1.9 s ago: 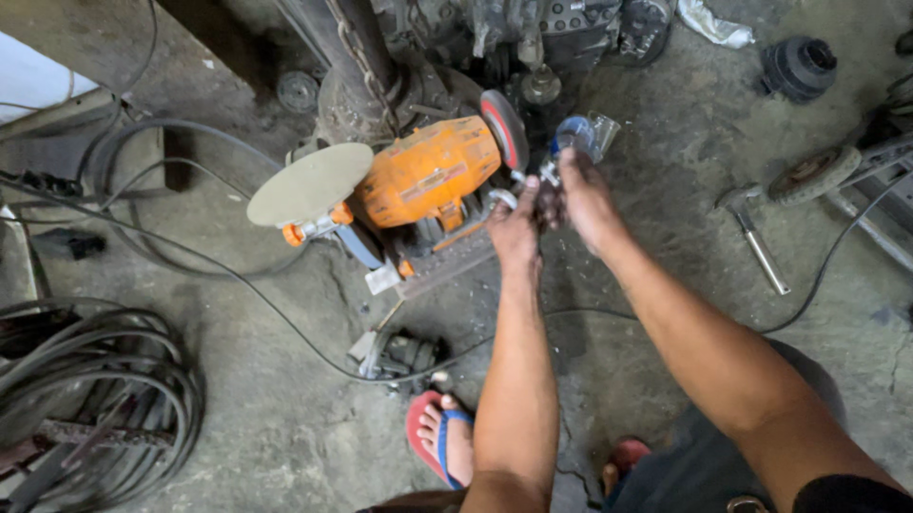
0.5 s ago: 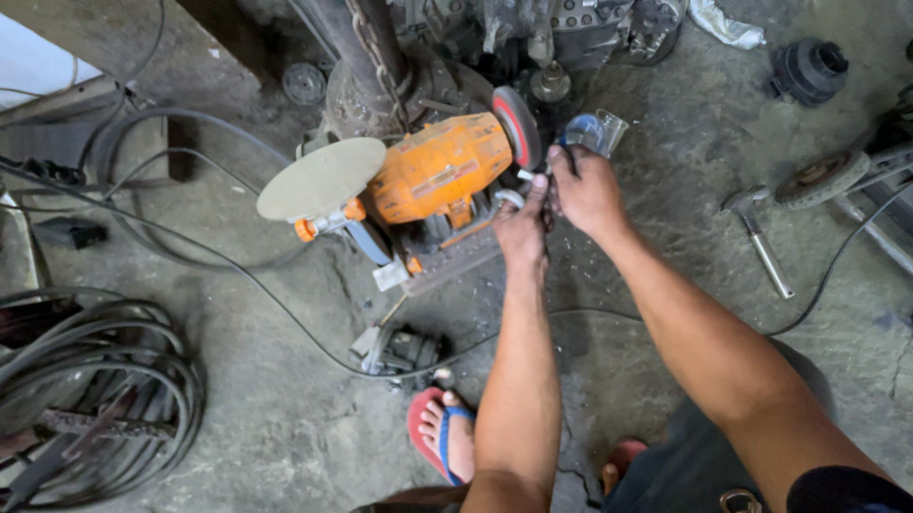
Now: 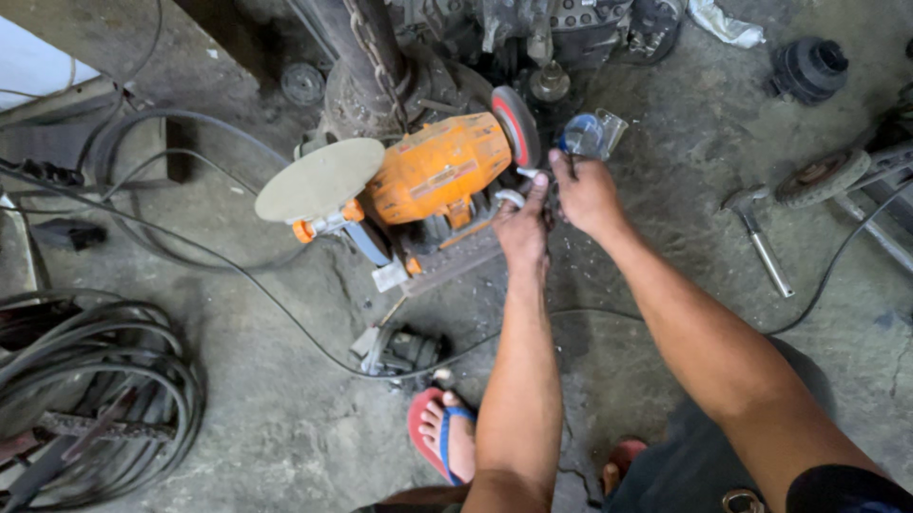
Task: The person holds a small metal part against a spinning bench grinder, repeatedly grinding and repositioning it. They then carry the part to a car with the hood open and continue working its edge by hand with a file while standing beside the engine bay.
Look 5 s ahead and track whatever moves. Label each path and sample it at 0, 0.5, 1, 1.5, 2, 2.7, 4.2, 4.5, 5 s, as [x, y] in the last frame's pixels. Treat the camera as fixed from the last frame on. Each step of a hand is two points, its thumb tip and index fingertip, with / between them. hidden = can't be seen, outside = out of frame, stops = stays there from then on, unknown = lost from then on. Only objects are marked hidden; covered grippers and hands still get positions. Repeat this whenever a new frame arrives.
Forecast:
curved silver metal piece with eyelet: [509, 197] [505, 198] [519, 259] [522, 297] [495, 424] hidden hidden hidden hidden
bent silver metal piece with stem: [534, 174] [535, 174] [550, 254] [549, 284] [519, 370] hidden hidden hidden hidden
left hand: [542, 179]/[543, 184] [539, 183]/[541, 186] [558, 264]/[553, 257] [564, 285]/[558, 290] [527, 420]/[514, 404] unknown
right hand: [554, 152]/[555, 180] [552, 162]/[551, 187] [538, 178]/[549, 187] [489, 211]/[505, 214] [531, 383]/[521, 363] unknown

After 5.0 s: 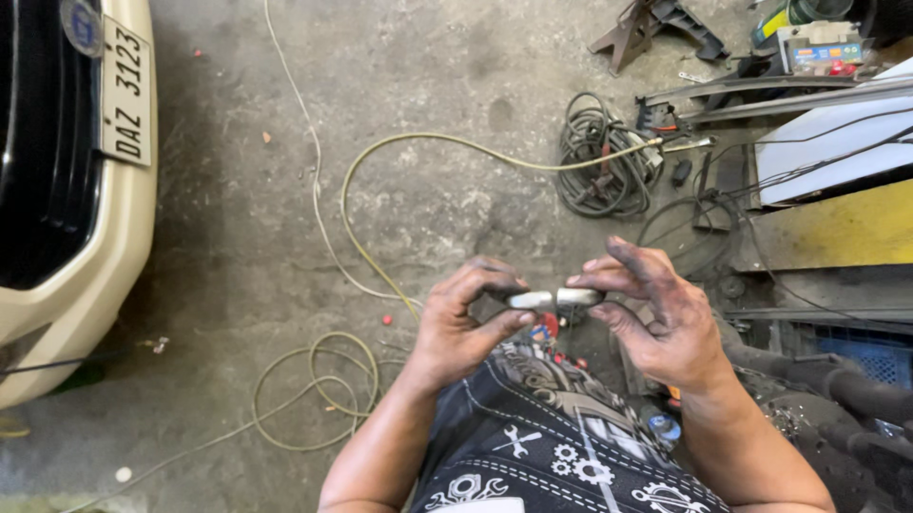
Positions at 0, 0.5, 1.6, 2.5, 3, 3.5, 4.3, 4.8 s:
curved silver metal piece with eyelet: [531, 301] [551, 303] [561, 298] [537, 248] [541, 272] [473, 299] [447, 316] [445, 315]
bent silver metal piece with stem: [578, 296] [592, 299] [600, 295] [562, 269] [548, 314] [504, 266] [472, 289] [473, 290]
left hand: [532, 319]/[519, 291] [552, 323]/[538, 294] [562, 319]/[550, 290] [533, 256]/[533, 236] [534, 286]/[538, 272] [449, 282]/[464, 299] [455, 331]/[441, 307] [452, 332]/[441, 308]
right hand: [593, 308]/[613, 234] [608, 316]/[632, 239] [616, 313]/[636, 236] [554, 301]/[585, 239] [571, 274]/[555, 240] [509, 262]/[499, 249] [486, 300]/[478, 271] [484, 298]/[475, 272]

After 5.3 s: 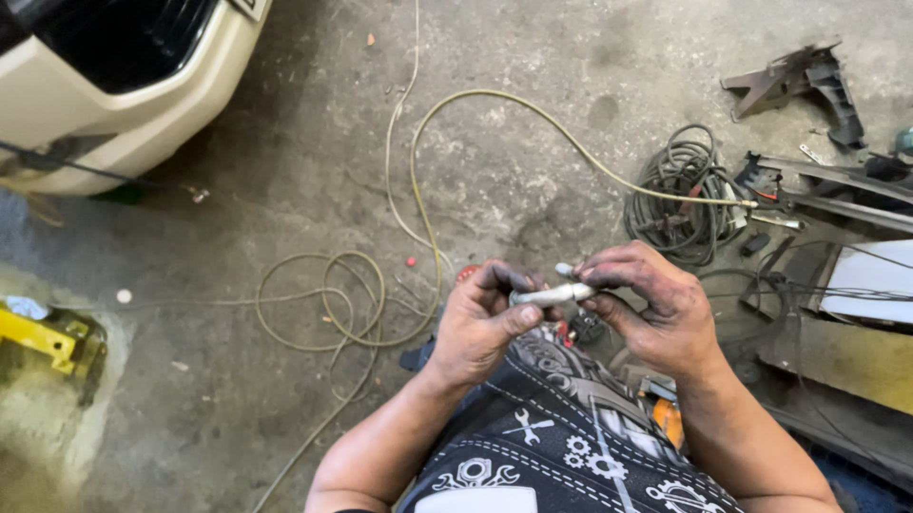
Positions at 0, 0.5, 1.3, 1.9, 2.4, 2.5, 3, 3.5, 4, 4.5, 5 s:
curved silver metal piece with eyelet: [539, 296] [527, 239] [591, 57] outside outside outside outside outside outside outside outside
bent silver metal piece with stem: [579, 289] [568, 237] [633, 56] outside outside outside outside outside outside outside outside
left hand: [533, 314]/[525, 290] [509, 247]/[510, 229] [582, 61]/[589, 50] outside outside outside outside outside outside outside outside
right hand: [583, 303]/[592, 278] [572, 252]/[602, 182] [634, 79]/[680, 16] outside outside outside outside outside outside outside outside

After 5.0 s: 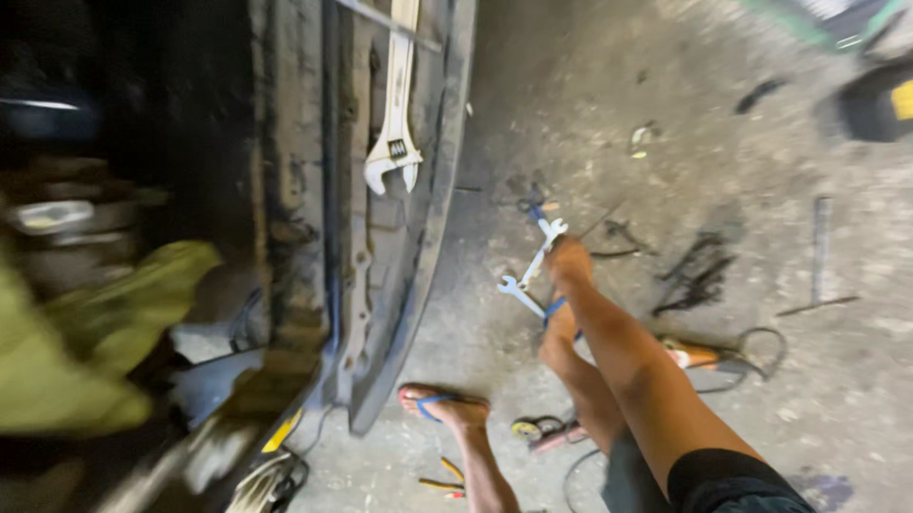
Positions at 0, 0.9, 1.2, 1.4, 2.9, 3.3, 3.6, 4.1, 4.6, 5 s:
blue-handled scissors: [538, 211] outside hidden hidden hidden hidden hidden hidden hidden hidden
left hand: [492, 482]/[482, 462] outside unknown
right hand: [541, 236]/[551, 234] outside unknown

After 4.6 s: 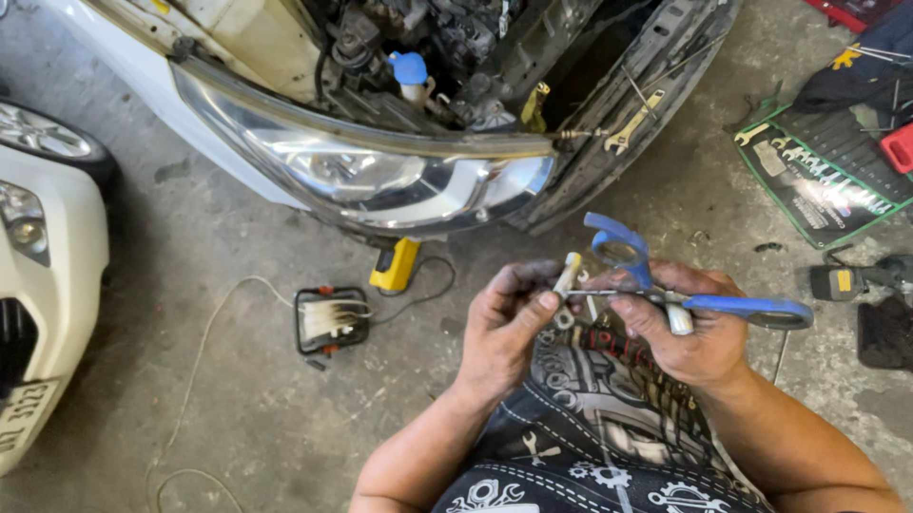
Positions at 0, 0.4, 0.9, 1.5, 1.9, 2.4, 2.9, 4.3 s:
curved silver metal piece with eyelet: [566, 279] [569, 296] [558, 297] [574, 301] [575, 297] [577, 300] [579, 305] [570, 301]
bent silver metal piece with stem: [679, 319] [682, 338] [685, 353] [683, 323] [690, 307] [689, 290] [684, 327] [674, 345]
blue-handled scissors: [660, 291] [662, 310] [685, 334] [687, 303] [697, 286] [692, 269] [688, 309] [667, 326]
left hand: [555, 300]/[560, 269] [561, 319]/[557, 301] [552, 322]/[532, 315] [569, 327]/[548, 324] [565, 321]/[549, 321] [568, 327]/[550, 324] [572, 334]/[550, 332] [564, 329]/[540, 326]
right hand: [617, 299]/[615, 279] [616, 319]/[629, 304] [624, 337]/[631, 312] [633, 306]/[639, 286] [636, 304]/[646, 281] [639, 287]/[651, 265] [637, 304]/[647, 298] [630, 320]/[633, 301]

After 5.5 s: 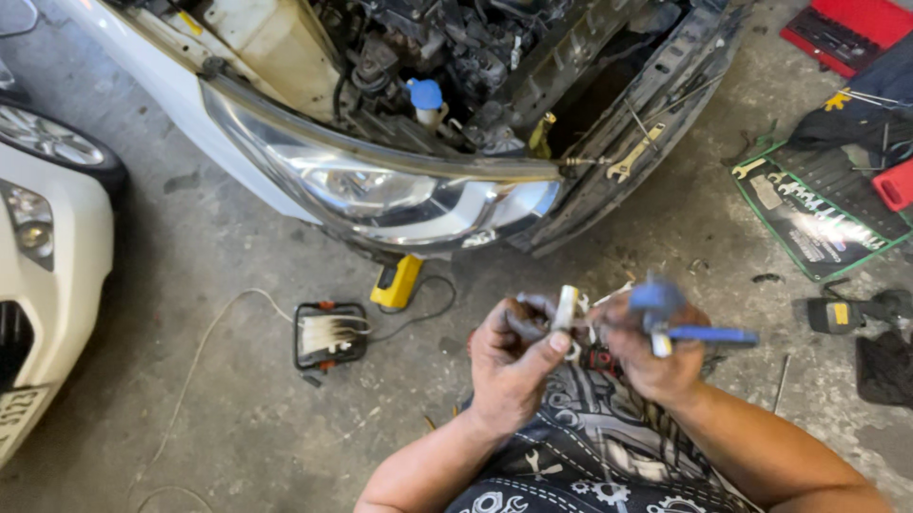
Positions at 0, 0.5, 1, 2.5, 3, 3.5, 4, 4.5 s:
curved silver metal piece with eyelet: [565, 311] [558, 305] [551, 299] [519, 292] [430, 284] [367, 261] [375, 170] [355, 143]
bent silver metal piece with stem: [660, 343] [656, 352] [666, 317] [612, 313] [523, 297] [465, 240] [464, 127] [438, 125]
blue-handled scissors: [663, 323] [655, 334] [670, 294] [615, 295] [528, 274] [466, 217] [457, 109] [433, 107]
left hand: [560, 335]/[536, 340] [556, 331]/[531, 336] [548, 325]/[524, 330] [517, 319]/[495, 324] [429, 312]/[415, 318] [364, 287]/[351, 297] [379, 190]/[369, 206] [358, 165]/[346, 182]
right hand: [621, 326]/[629, 307] [608, 323]/[613, 310] [614, 305]/[623, 285] [572, 297]/[579, 270] [482, 281]/[489, 264] [429, 244]/[437, 222] [431, 140]/[431, 113] [402, 122]/[400, 103]

